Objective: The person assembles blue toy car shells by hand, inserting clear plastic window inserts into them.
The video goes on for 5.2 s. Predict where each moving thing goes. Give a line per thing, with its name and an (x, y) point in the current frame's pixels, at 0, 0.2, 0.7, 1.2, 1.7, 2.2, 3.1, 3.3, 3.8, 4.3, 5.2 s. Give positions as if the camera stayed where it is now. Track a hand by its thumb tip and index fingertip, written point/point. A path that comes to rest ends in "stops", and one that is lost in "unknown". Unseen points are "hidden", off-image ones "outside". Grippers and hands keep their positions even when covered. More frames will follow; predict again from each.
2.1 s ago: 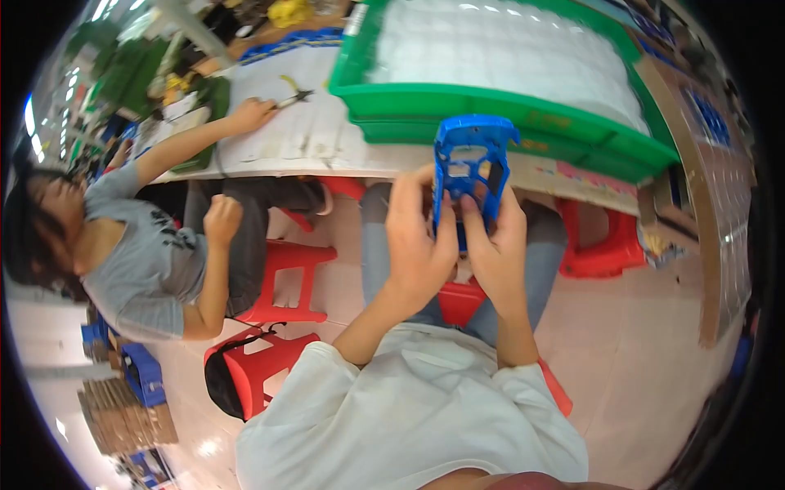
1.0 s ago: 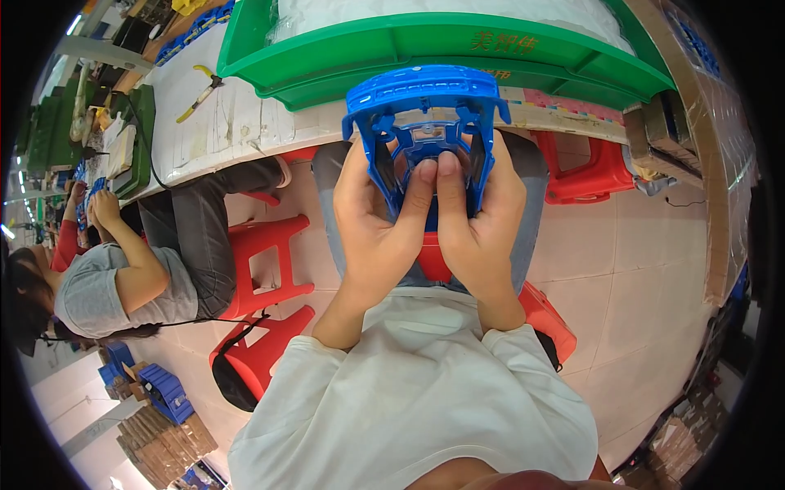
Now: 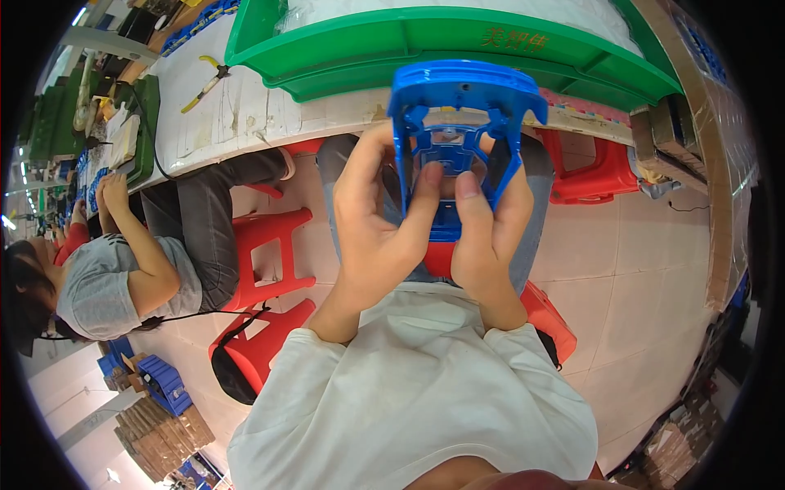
blue toy car shell: (459, 145) (449, 141) (454, 150) (442, 138) (192, 138) (212, 106) (209, 106) (209, 106) (209, 106) hidden hidden
blue toy car shell: hidden hidden hidden hidden hidden hidden (707, 64) hidden hidden hidden (612, 192)
clear plastic window insert: hidden hidden hidden hidden hidden hidden hidden hidden hidden (544, 10) (523, 153)
brown cardboard divider tray: (714, 122) (714, 122) (714, 122) (714, 122) (714, 122) (734, 157) (742, 152) stops
left hand: (436, 169)/(413, 125) (423, 156)/(399, 125) (430, 148)/(415, 140) (421, 141)/(411, 133) (185, 134)/(183, 137) (195, 101)/(193, 104) outside outside outside (457, 48)/(494, 34) (463, 153)/(476, 158)
right hand: (465, 173)/(466, 147) (461, 162)/(461, 145) (455, 144)/(457, 149) (446, 141)/(460, 149) unknown

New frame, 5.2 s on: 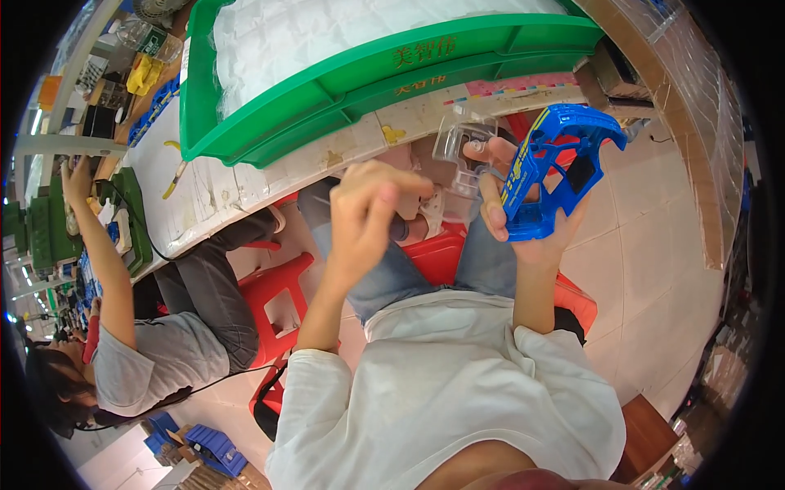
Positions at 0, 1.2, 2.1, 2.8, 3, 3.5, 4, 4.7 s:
blue toy car shell: (554, 169) (508, 158) (506, 151) (501, 151) (506, 151) stops
clear plastic window insert: (457, 162) (504, 206) (504, 200) (497, 200) (500, 199) (505, 198) (505, 194) (504, 188)
left hand: (398, 184)/(419, 179) (483, 271)/(489, 264) (477, 254)/(483, 251) (481, 251)/(489, 249) (482, 255)/(494, 248) (490, 259)/(505, 253) (485, 252)/(503, 244) (477, 244)/(499, 233)
right hand: (591, 172)/(492, 133) (552, 156)/(474, 144) (557, 156)/(486, 132) (558, 156)/(485, 131) (555, 157)/(480, 133) (562, 161)/(484, 133) stops

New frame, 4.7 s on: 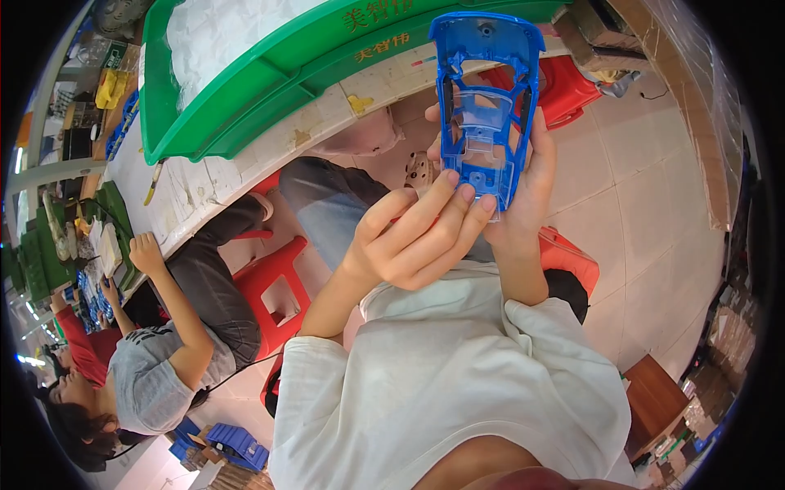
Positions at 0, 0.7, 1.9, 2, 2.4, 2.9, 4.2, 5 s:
blue toy car shell: (486, 107) (474, 113) (451, 117) (444, 118) (446, 118) (444, 126) (440, 114) (167, 198)
clear plastic window insert: (482, 147) (475, 152) (458, 145) (454, 134) (456, 123) (462, 137) (444, 122) hidden
left hand: (457, 212)/(480, 198) (460, 221)/(479, 208) (434, 205)/(464, 190) (439, 197)/(460, 175) (470, 204)/(460, 151) (457, 188)/(445, 131) (472, 217)/(451, 154) (181, 203)/(175, 208)
right hand: (546, 110)/(455, 91) (536, 113)/(448, 96) (516, 116)/(435, 103) (512, 115)/(437, 98) (521, 120)/(448, 100) (522, 132)/(450, 106) (507, 118)/(410, 103) outside

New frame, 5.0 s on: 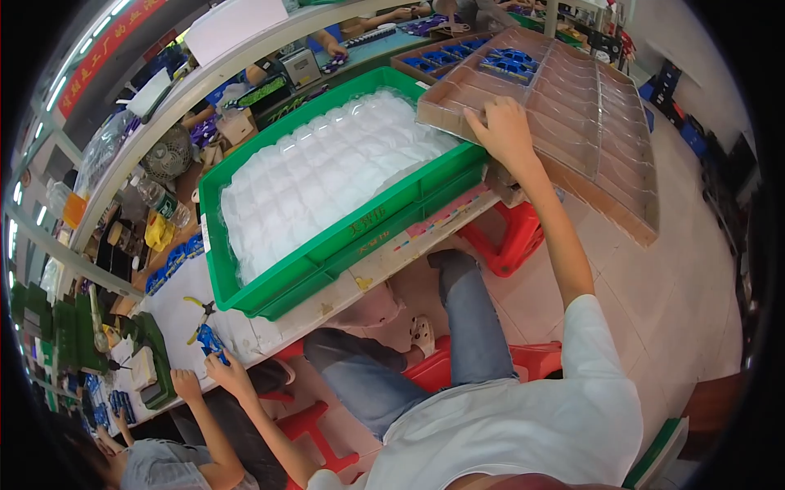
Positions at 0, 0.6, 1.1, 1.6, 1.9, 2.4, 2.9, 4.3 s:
blue toy car shell: hidden (522, 87) (508, 77) (499, 73) (499, 70) (501, 68) (505, 70) (511, 52)
clear plastic window insert: hidden hidden hidden hidden hidden hidden (337, 83) (355, 230)
left hand: (224, 351)/(217, 354) (218, 236)/(213, 222) (346, 125)/(341, 123) (360, 116)/(343, 114) (360, 106)/(341, 108) (344, 106)/(333, 108) (330, 93)/(324, 97) (348, 245)/(355, 232)
right hand: (471, 114)/(486, 109) (538, 88)/(543, 83) (519, 81)/(525, 77) (509, 81)/(517, 68) (508, 78)/(516, 67) (510, 77)/(519, 64) (514, 79)/(523, 66) (515, 51)/(524, 37)

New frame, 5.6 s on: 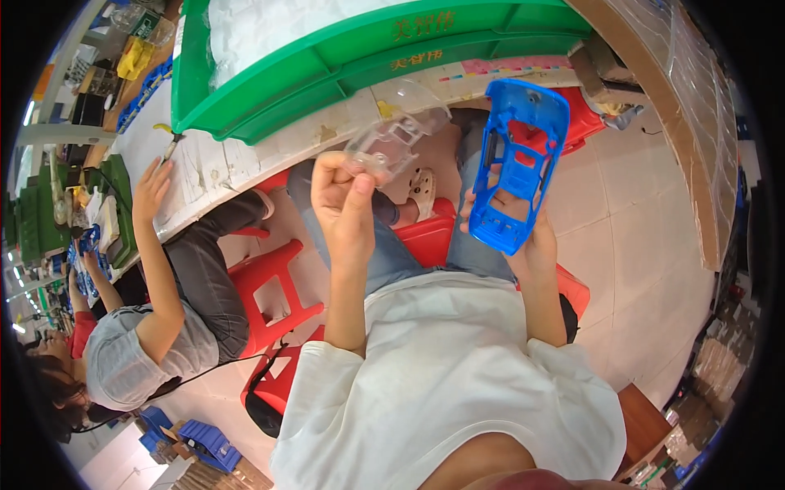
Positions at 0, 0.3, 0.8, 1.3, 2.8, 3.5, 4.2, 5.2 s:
blue toy car shell: (518, 165) (515, 155) (498, 156) (496, 152) (469, 161) (470, 168) (458, 150) (430, 163)
clear plastic window insert: (395, 132) (499, 203) (496, 199) (480, 192) (477, 167) (478, 172) (464, 158) (439, 168)
left hand: (367, 180)/(353, 168) (437, 248)/(443, 251) (460, 262)/(476, 243) (453, 249)/(463, 236) (479, 228)/(472, 199) (487, 240)/(479, 173) (481, 216)/(473, 160) (444, 172)/(420, 144)
right hand: (547, 195)/(489, 162) (560, 186)/(490, 164) (551, 188)/(480, 163) (544, 184)/(484, 156) (521, 191)/(466, 166) (520, 201)/(459, 176) (519, 196)/(460, 151) (460, 182)/(461, 175)

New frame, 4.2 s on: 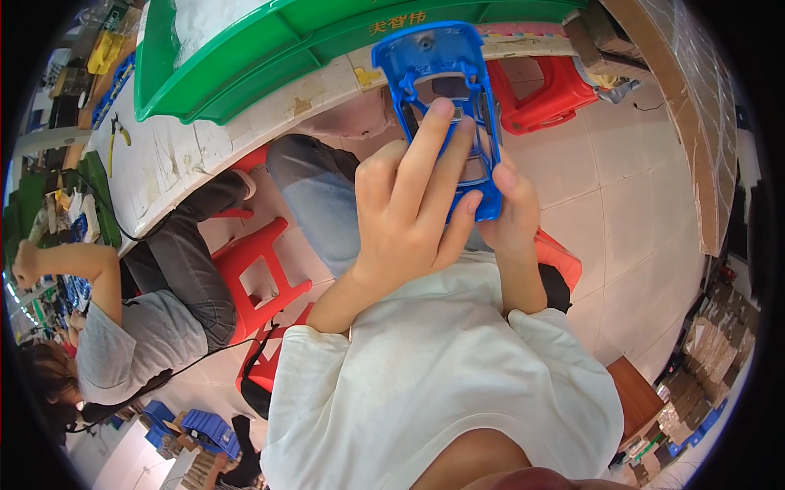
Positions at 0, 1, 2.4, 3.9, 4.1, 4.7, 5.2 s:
blue toy car shell: (444, 116) (412, 132) (401, 115) (423, 103) (427, 101) (427, 109) (408, 111)
clear plastic window insert: (451, 125) (422, 137) (415, 118) (431, 110) (434, 108) (434, 116) hidden
left hand: (471, 191)/(461, 128) (428, 141)/(400, 111) (433, 135)/(408, 98) unknown
right hand: (515, 168)/(447, 117) (446, 152)/(448, 144) (436, 140)/(433, 123) (447, 134)/(452, 119) (450, 132)/(454, 118) (449, 135)/(455, 126) (434, 146)/(447, 131)

